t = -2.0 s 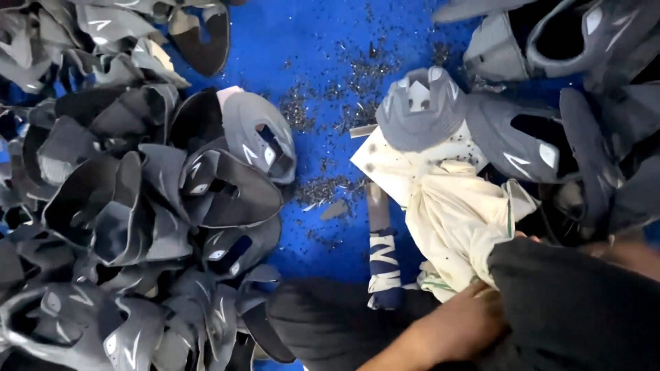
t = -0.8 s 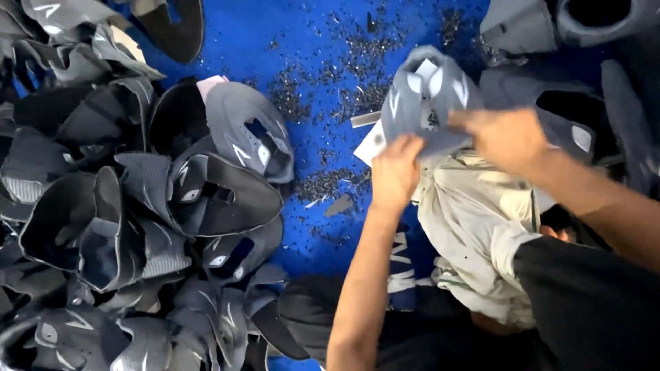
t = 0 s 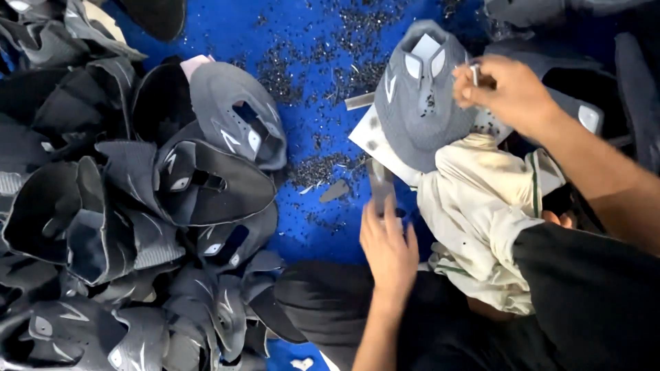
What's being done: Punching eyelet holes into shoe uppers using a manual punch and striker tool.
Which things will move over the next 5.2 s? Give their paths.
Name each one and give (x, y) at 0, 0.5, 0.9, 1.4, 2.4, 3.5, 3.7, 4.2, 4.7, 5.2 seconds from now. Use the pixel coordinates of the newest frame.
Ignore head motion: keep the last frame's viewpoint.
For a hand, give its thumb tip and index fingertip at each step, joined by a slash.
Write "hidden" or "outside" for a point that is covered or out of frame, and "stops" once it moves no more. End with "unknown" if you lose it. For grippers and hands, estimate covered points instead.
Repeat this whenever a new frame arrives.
flat metal striker bar with wrapped handle: (385, 211) (381, 244) (330, 293) (380, 185) (366, 222) (286, 280) (409, 133) (339, 192) (385, 166) (393, 155)
small metal hole punch: (475, 74) (428, 80) (431, 104) (437, 73) (428, 82) (435, 37) (431, 61) (405, 73) (409, 76) (416, 73)
left hand: (415, 228)/(394, 198) (409, 291)/(374, 249) (412, 243)/(382, 225) (418, 222)/(393, 218) (422, 190)/(393, 177) (413, 216)/(372, 212) (422, 171)/(395, 161) (399, 229)/(366, 225) (410, 199)/(387, 193) (413, 193)/(390, 188)
right hand: (462, 93)/(457, 90) (425, 95)/(422, 95) (431, 106)/(415, 104) (432, 71)/(428, 76) (426, 83)/(417, 82) (429, 40)/(427, 44) (428, 61)/(419, 58) (400, 78)/(395, 82) (402, 81)/(398, 84) (408, 84)/(402, 82)

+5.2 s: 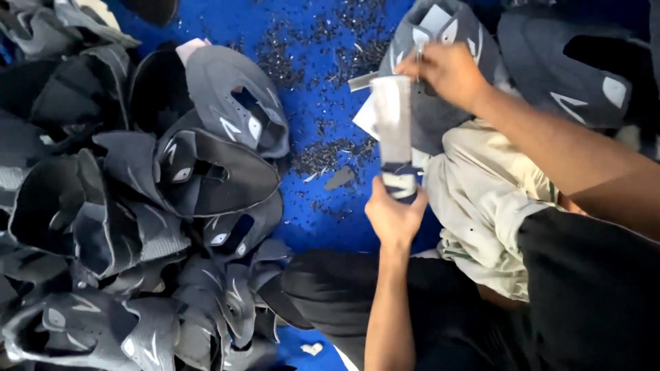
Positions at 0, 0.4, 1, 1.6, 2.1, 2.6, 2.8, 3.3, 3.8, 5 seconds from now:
flat metal striker bar with wrapped handle: (396, 144) (405, 129) (396, 130) (393, 117) (395, 236) stops
small metal hole punch: (419, 56) (417, 54) (415, 51) (422, 26) (470, 26) (571, 99) (566, 100) hidden hidden (500, 45)
grey shoe upper: (567, 67) (567, 67) (567, 67) (567, 67) (567, 67) (565, 70) (510, 95) (435, 71) (434, 72) (442, 44)
left hand: (418, 182)/(394, 178) (419, 178)/(393, 175) (417, 172)/(393, 167) (409, 172)/(387, 162) (388, 90)/(358, 90) (350, 178)/(345, 166) (399, 175)/(358, 151) (393, 62)/(389, 43) (398, 140)/(414, 108) (410, 97)/(389, 55)
right hand: (411, 67)/(404, 66) (413, 75)/(402, 66) (412, 58)/(401, 54) (415, 36)/(408, 31) (458, 33)/(466, 13) (551, 108)/(579, 69) (533, 114)/(527, 93) (445, 69)/(441, 30) (494, 102)/(468, 69) (489, 58)/(488, 1)

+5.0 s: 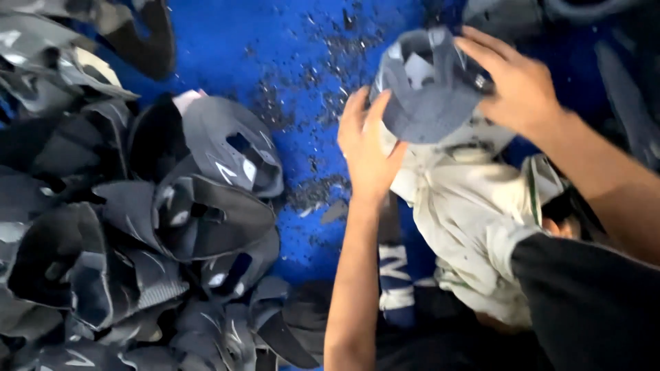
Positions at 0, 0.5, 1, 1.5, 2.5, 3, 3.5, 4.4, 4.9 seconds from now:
flat metal striker bar with wrapped handle: (395, 260) (395, 260) (388, 237) (367, 213) (367, 260) (339, 312) (308, 311) (406, 129) (335, 209)
small metal hole punch: (482, 82) (464, 82) (449, 82) (417, 96) (425, 104) (420, 78) (422, 59) (407, 80) (398, 91)
grey shoe upper: (426, 86) (415, 118) (411, 106) stops
left hand: (399, 131)/(377, 94) (403, 182)/(423, 158) (405, 247)/(372, 219) (404, 268)/(360, 233) (416, 214)/(391, 204) (409, 220)/(372, 218) (410, 212)/(371, 208) (421, 187)/(393, 173) (395, 240)/(367, 237)
right hand: (473, 94)/(468, 44) (459, 158)/(435, 134) (442, 98)/(434, 94) (416, 105)/(414, 105) (423, 110)/(415, 111) (416, 88)/(411, 92) (415, 65)/(408, 69) (423, 69)/(415, 68) (391, 94)/(385, 99)

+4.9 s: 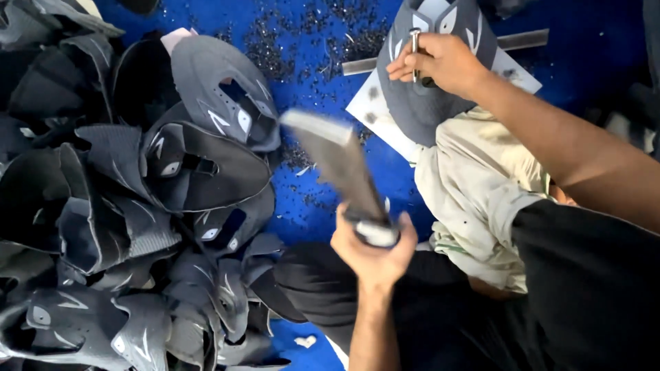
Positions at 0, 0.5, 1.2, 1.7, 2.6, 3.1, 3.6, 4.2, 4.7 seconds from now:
flat metal striker bar with wrapped handle: (345, 180) (391, 150) (369, 132) (372, 130) (321, 316) (396, 242) (399, 232) stops
small metal hole punch: (415, 54) (416, 60) (426, 16) (423, 16) (426, 2) outside outside (487, 102) (471, 74)
grey shoe upper: (433, 70) (433, 70) (433, 70) (433, 70) (433, 70) (433, 70) (281, 11) (152, 142) (46, 251)
grey shoe upper: hidden hidden hidden hidden hidden outside outside (403, 103) (433, 67)
left hand: (407, 215)/(377, 211) (416, 188)/(391, 180) (413, 181)/(383, 175) (410, 175)/(386, 169) (399, 225)/(341, 232) (399, 245)/(369, 235) (294, 101)/(300, 103) (374, 120)/(362, 104) (389, 112)/(405, 78)
right hand: (406, 57)/(399, 62) (412, 60)/(406, 59) (420, 16)/(416, 26) (415, 14)/(411, 19) (418, 8)/(416, 10) (492, 4)/outside (492, 1)/outside (457, 124)/(474, 100) (493, 85)/(456, 49)

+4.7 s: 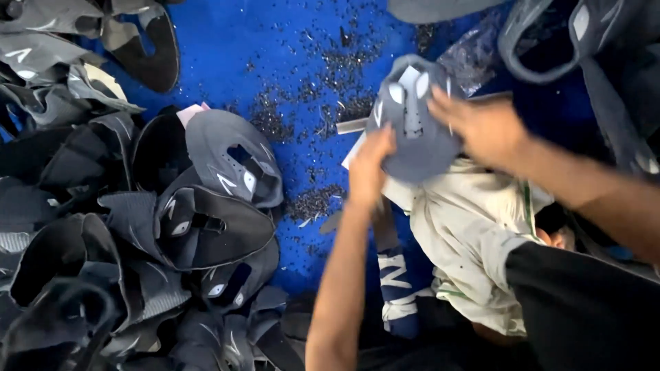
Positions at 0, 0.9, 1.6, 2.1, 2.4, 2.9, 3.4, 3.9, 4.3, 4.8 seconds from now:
flat metal striker bar with wrapped handle: (394, 270) (386, 236) (413, 166) (320, 307) (402, 171) (417, 149) (410, 143) (288, 275) (386, 185) (324, 326)
small metal hole punch: (446, 124) (421, 88) (420, 89) (418, 89) (428, 92) (427, 81) (426, 70) (425, 58) (426, 58) (393, 99)
left hand: (380, 158)/(391, 129) (409, 264)/(372, 239) (427, 210)/(402, 202) (405, 235)/(369, 237) (428, 213)/(404, 205) (430, 200)/(403, 188) (425, 188)/(400, 182) (407, 212)/(358, 210) (415, 224)/(394, 215) (389, 260)/(351, 261)
right hand: (470, 130)/(433, 103) (414, 98)/(412, 98) (431, 124)/(416, 117) (414, 95)/(409, 98) (421, 98)/(417, 103) (424, 107)/(410, 103) (419, 97)/(408, 87) (421, 61)/(419, 65) (437, 37)/(423, 45) (390, 111)/(389, 112)

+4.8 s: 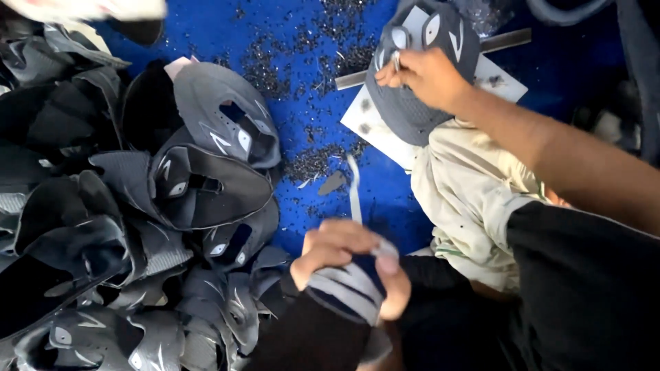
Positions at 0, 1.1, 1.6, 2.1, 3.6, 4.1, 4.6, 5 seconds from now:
flat metal striker bar with wrapped handle: (315, 325) (329, 179) (353, 147) (376, 156) (383, 215) (398, 231) stops
small metal hole punch: (396, 62) (400, 42) (403, 33) (398, 27) hidden (442, 129) (456, 79) (468, 33)
grey shoe upper: (423, 72) (423, 72) (423, 72) (423, 72) (411, 25) (390, 177) hidden hidden
grey shoe upper: hidden hidden hidden hidden hidden outside outside (429, 35)
left hand: (387, 249)/(346, 250) (395, 195)/(365, 194) (399, 185)/(376, 184) (407, 196)/(386, 190) (409, 244)/(375, 235) (365, 188)/(332, 164) (314, 213)/(306, 199) (399, 97)/(397, 38)
right hand: (393, 76)/(392, 77) (391, 47)/(387, 50) (395, 31)/(393, 39) (401, 9)/(388, 17) outside (417, 156)/(420, 118) outside (455, 55)/(424, 21)

